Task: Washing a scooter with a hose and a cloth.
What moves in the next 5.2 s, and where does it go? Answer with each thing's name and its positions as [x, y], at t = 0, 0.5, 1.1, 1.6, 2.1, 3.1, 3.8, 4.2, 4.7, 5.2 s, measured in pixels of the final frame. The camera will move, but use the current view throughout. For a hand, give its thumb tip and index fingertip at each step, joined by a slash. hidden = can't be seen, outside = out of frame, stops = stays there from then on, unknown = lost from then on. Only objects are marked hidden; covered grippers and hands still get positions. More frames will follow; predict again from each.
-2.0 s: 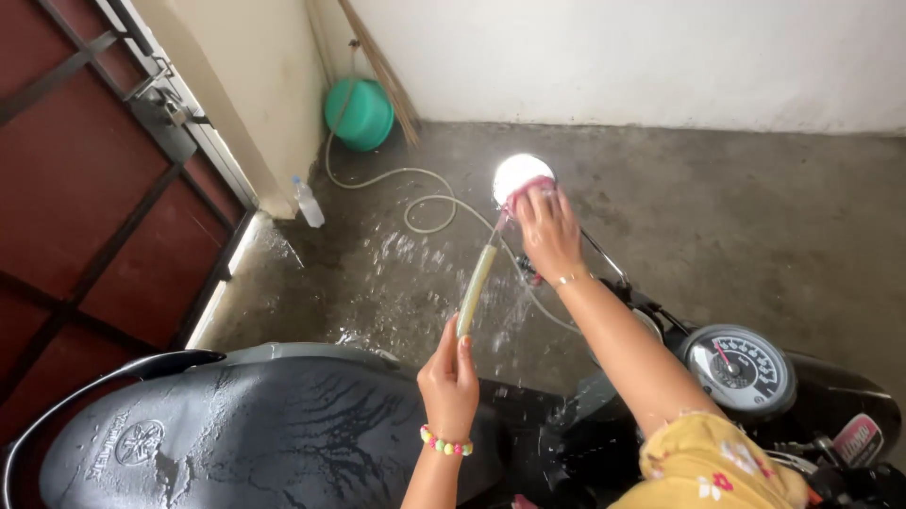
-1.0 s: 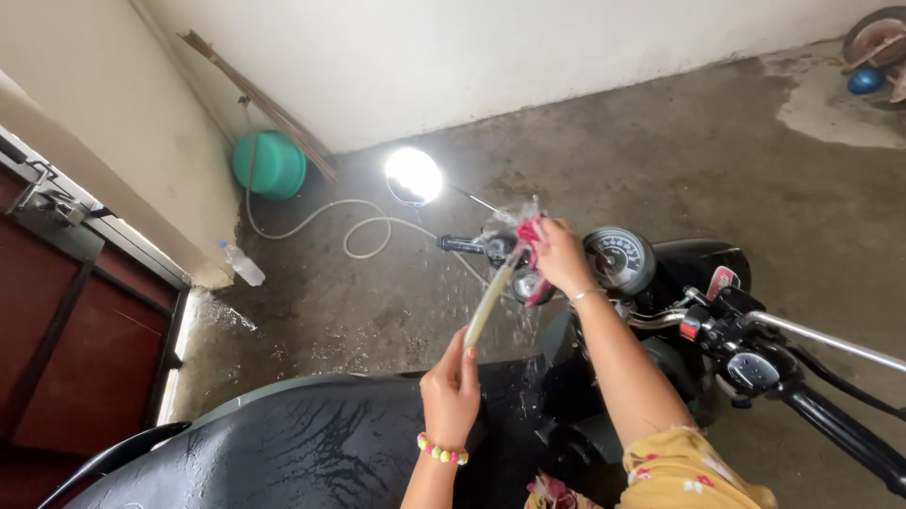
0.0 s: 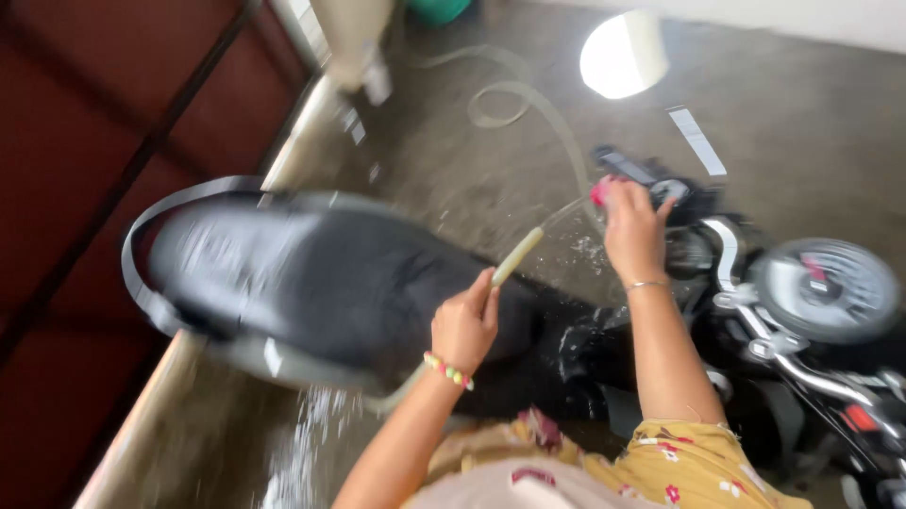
pale yellow hose: [515, 257] [344, 357] [134, 437] [110, 378] [87, 324] [52, 283] [33, 287] [42, 330] [56, 347] [130, 328]
pink cloth: [606, 192] [453, 292] [270, 303] [276, 288] [185, 215] [234, 257] [154, 197] [131, 291] [259, 313] [254, 309]
left hand: [491, 291]/[489, 270] [335, 393]/[328, 375] [124, 482]/[122, 458] [102, 423]/[99, 402] [78, 363]/[75, 350] [35, 316]/[45, 301] [23, 326]/[23, 310] [25, 366]/[31, 348] [32, 382]/[40, 362] [105, 363]/[112, 343]
right hand: [608, 207]/[604, 184] [455, 315]/[452, 298] [271, 333]/[261, 318] [264, 314]/[258, 294] [173, 240]/[170, 226] [223, 267]/[226, 257] [141, 212]/[143, 205] [136, 319]/[117, 310] [243, 323]/[244, 309] [250, 326]/[242, 309]

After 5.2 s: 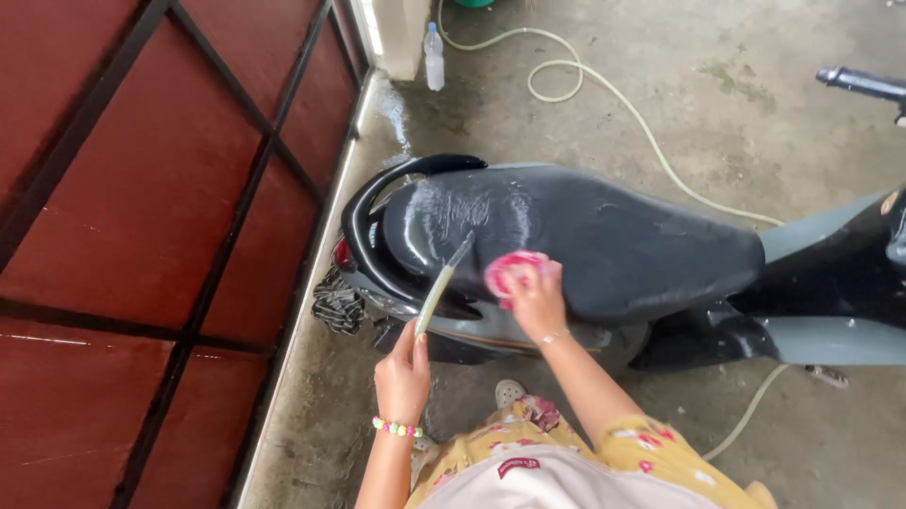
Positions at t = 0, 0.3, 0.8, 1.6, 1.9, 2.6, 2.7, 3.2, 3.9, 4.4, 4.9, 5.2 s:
pale yellow hose: [433, 298] [459, 284] [446, 270] [457, 256] [426, 275] [480, 256] [491, 259] [435, 302] [412, 371] [468, 412] [504, 415] [523, 411]
pink cloth: [515, 271] [686, 269] [497, 185] [654, 196] [478, 167] [632, 208] [679, 211] [509, 171] [552, 291] [536, 363] [462, 378] [483, 386]
left hand: [421, 336]/[414, 317] [447, 317]/[440, 300] [445, 313]/[433, 296] [455, 294]/[444, 281] [431, 317]/[415, 301] [474, 293]/[461, 277] [482, 296]/[469, 279] [442, 343]/[426, 327] [410, 417]/[396, 397] [459, 455]/[451, 430] [468, 411]/[442, 395] [466, 356]/[479, 357]
right hand: [511, 290]/[504, 273] [664, 269]/[679, 251] [476, 207]/[471, 186] [629, 187]/[629, 185] [467, 175]/[460, 174] [626, 224]/[622, 210] [661, 223]/[659, 209] [494, 191]/[490, 177] [552, 311]/[535, 305] [558, 341]/[543, 341] [474, 380]/[465, 363] [493, 391]/[474, 376]

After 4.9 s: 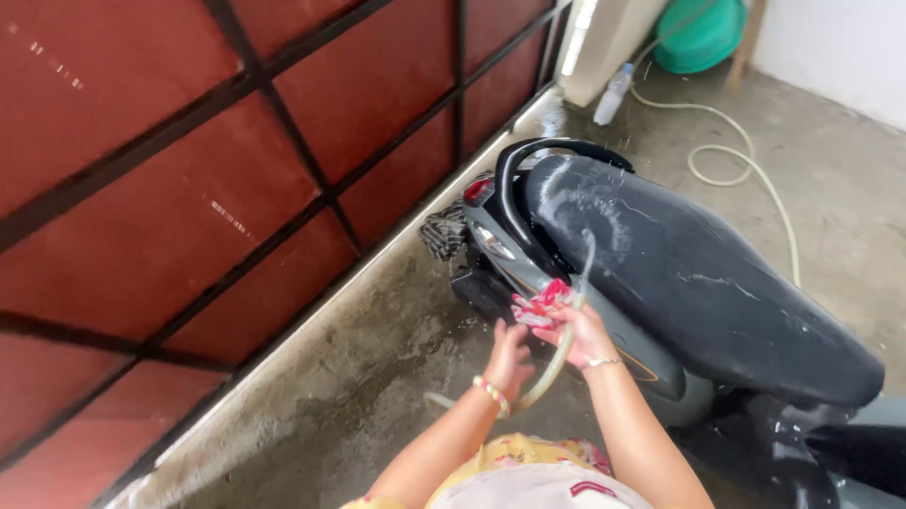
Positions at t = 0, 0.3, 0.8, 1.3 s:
pale yellow hose: [561, 351] [578, 357] [578, 342] [487, 396]
pink cloth: [542, 304] [554, 322] [462, 316] [407, 353]
left hand: [532, 332]/[511, 318] [552, 293]/[562, 301] [457, 304]/[464, 294] [407, 343]/[412, 330]
right hand: [552, 309]/[551, 295] [563, 326]/[551, 309] [594, 294]/[583, 305] [506, 334]/[506, 341]

